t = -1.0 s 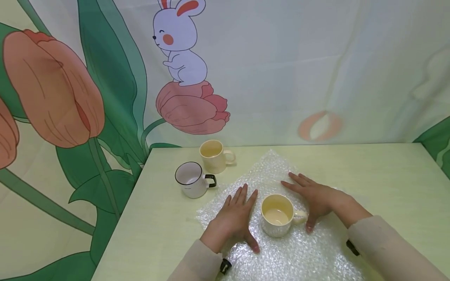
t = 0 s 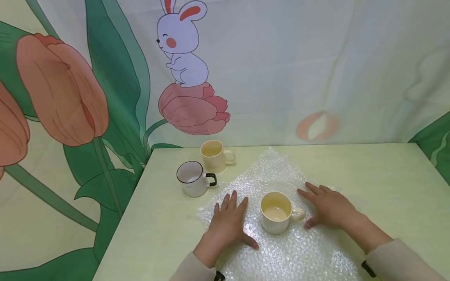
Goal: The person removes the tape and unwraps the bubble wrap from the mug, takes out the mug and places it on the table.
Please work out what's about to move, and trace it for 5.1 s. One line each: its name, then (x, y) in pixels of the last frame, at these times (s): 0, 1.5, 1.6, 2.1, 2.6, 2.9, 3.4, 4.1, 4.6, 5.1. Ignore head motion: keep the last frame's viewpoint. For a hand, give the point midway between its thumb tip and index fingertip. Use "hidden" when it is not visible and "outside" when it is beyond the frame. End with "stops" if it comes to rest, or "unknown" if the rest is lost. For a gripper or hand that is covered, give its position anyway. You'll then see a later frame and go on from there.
left hand: (244, 212) (239, 219) (239, 220) (238, 221) (238, 222) (238, 222) (237, 225) (234, 222) (248, 210) (261, 203)
right hand: (287, 201) (292, 214) (293, 215) unknown

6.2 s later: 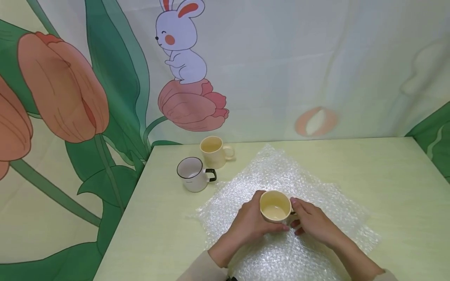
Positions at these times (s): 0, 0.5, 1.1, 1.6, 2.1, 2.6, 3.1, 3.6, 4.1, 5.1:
wide cream-yellow ceramic mug: (276, 211) (274, 208) (276, 195) (281, 180) (286, 163) (290, 150) (291, 144) (291, 140) (292, 137) (288, 140)
left hand: (268, 203) (267, 201) (268, 189) (271, 174) (275, 158) (278, 149) (279, 143) (280, 139) stops
right hand: (275, 196) (275, 191) (277, 180) (280, 168) (285, 154) (289, 142) (289, 137) (290, 133) (290, 128) (288, 133)

